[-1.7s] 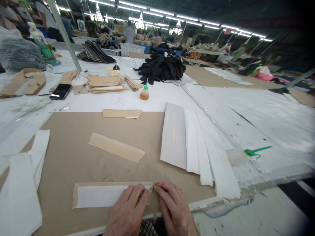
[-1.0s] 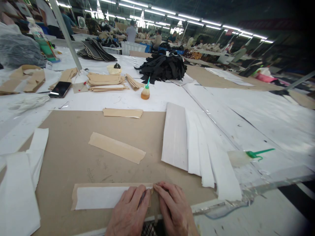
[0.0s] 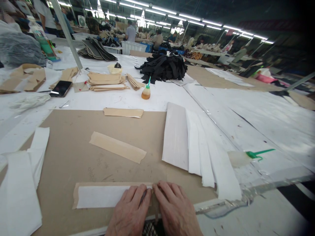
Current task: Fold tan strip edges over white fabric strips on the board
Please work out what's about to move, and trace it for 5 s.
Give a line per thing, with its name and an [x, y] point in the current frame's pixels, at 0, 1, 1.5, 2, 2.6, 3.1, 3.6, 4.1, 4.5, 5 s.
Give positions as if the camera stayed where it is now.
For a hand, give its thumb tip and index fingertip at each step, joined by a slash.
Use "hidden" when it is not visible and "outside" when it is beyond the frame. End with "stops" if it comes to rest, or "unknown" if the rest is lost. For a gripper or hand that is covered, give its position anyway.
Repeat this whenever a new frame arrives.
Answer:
left hand: [142, 204]/[150, 191] [143, 203]/[149, 192] [144, 203]/[149, 192] [145, 204]/[149, 192] [144, 203]/[149, 191] [145, 206]/[149, 191] [144, 203]/[149, 191] [145, 188]/[151, 190] stops
right hand: [162, 199]/[153, 188] [166, 200]/[154, 191] [166, 203]/[154, 192] [165, 204]/[153, 193] [165, 204]/[153, 193] [165, 203]/[154, 193] [164, 203]/[153, 192] [164, 205]/[153, 192] stops

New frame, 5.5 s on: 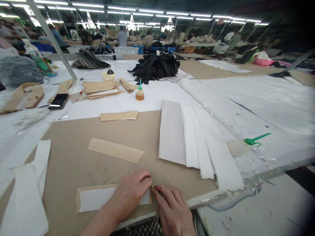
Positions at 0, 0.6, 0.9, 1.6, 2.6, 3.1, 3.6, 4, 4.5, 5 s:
left hand: [146, 185]/[149, 188] [145, 179]/[150, 180] [145, 186]/[147, 190] [147, 185]/[150, 190] [142, 195]/[148, 189] [142, 195]/[148, 189] [141, 196]/[148, 190] [111, 188]/[114, 180] [87, 202]/[89, 188] [76, 201]/[81, 188]
right hand: [163, 202]/[151, 190] [163, 202]/[151, 190] [164, 201]/[152, 191] [165, 201]/[153, 191] [164, 202]/[153, 189] [163, 202]/[152, 189] [163, 199]/[150, 188] [165, 191]/[156, 184] [102, 223]/[88, 216] [97, 217]/[82, 210]

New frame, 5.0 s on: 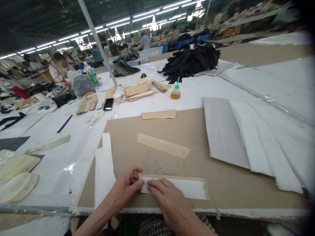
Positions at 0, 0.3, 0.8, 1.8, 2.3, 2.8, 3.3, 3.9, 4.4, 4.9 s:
left hand: [142, 181]/[142, 173] [135, 186]/[139, 173] [139, 191]/[140, 193] [137, 198]/[143, 187] [137, 199]/[144, 191] [135, 197]/[144, 192] [140, 180]/[143, 183] [142, 180]/[142, 182] [139, 179]/[143, 168] [132, 178]/[136, 177]
right hand: [159, 199]/[147, 190] [158, 196]/[146, 189] [156, 200]/[142, 192] [158, 199]/[141, 191] [159, 200]/[145, 194] [152, 204]/[142, 189] [153, 203]/[143, 191] [152, 204]/[143, 190] [150, 202]/[142, 185] [149, 203]/[143, 185]

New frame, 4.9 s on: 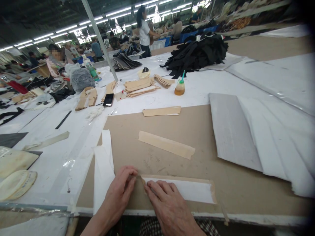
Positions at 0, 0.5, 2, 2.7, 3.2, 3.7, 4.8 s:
left hand: [134, 178]/[138, 177] [140, 183]/[142, 182] [140, 183]/[143, 178] [140, 185]/[143, 183] [140, 184]/[144, 182] [141, 187]/[146, 182] [138, 190]/[147, 184]

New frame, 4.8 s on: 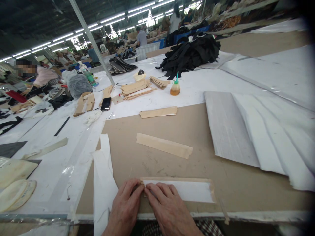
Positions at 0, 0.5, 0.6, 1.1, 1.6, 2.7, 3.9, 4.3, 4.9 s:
tan strip with white fabric lining: [178, 189] [178, 190] [178, 190] [177, 191] [179, 191] [172, 200] [168, 206] [163, 207] [171, 212]
left hand: [137, 194]/[145, 187] [137, 194]/[146, 189] [138, 197]/[146, 189] [134, 187]/[139, 183] [138, 198]/[145, 184] [144, 197]/[142, 185] [132, 193]/[137, 194] [135, 199]/[137, 195] [148, 207]/[154, 195]
right hand: [148, 207]/[145, 189] [150, 206]/[144, 190] [151, 206]/[144, 190] [158, 205]/[148, 193] [163, 207]/[150, 192] [152, 194]/[150, 190] [154, 195]/[144, 190] [159, 202]/[148, 194] [183, 213]/[171, 202]

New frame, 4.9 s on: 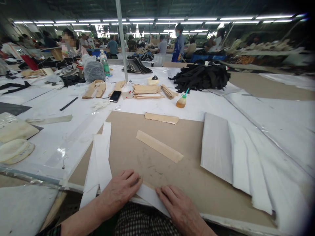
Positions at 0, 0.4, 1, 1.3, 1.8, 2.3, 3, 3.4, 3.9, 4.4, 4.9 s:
tan strip with white fabric lining: [154, 198] [153, 195] [147, 184] [144, 182] [142, 181] [140, 181] [142, 182] [143, 182] [144, 181] [144, 183] [148, 189]
left hand: [135, 190]/[143, 182] [131, 188]/[141, 180] [136, 174]/[144, 171] [142, 178]/[146, 180] [144, 189]/[150, 178] [123, 175]/[131, 173] [154, 191]/[164, 184] [162, 191]/[167, 191] [170, 188]/[175, 191] [169, 198]/[176, 191] [173, 206]/[177, 202]
right hand: [164, 200]/[156, 191] [168, 196]/[161, 189] [160, 182]/[156, 177] [161, 183]/[157, 183] [159, 191]/[155, 181] [164, 190]/[157, 180] [173, 193]/[167, 186] [177, 196]/[169, 185] [181, 212]/[174, 194] [178, 209]/[174, 194] [193, 211]/[184, 199]

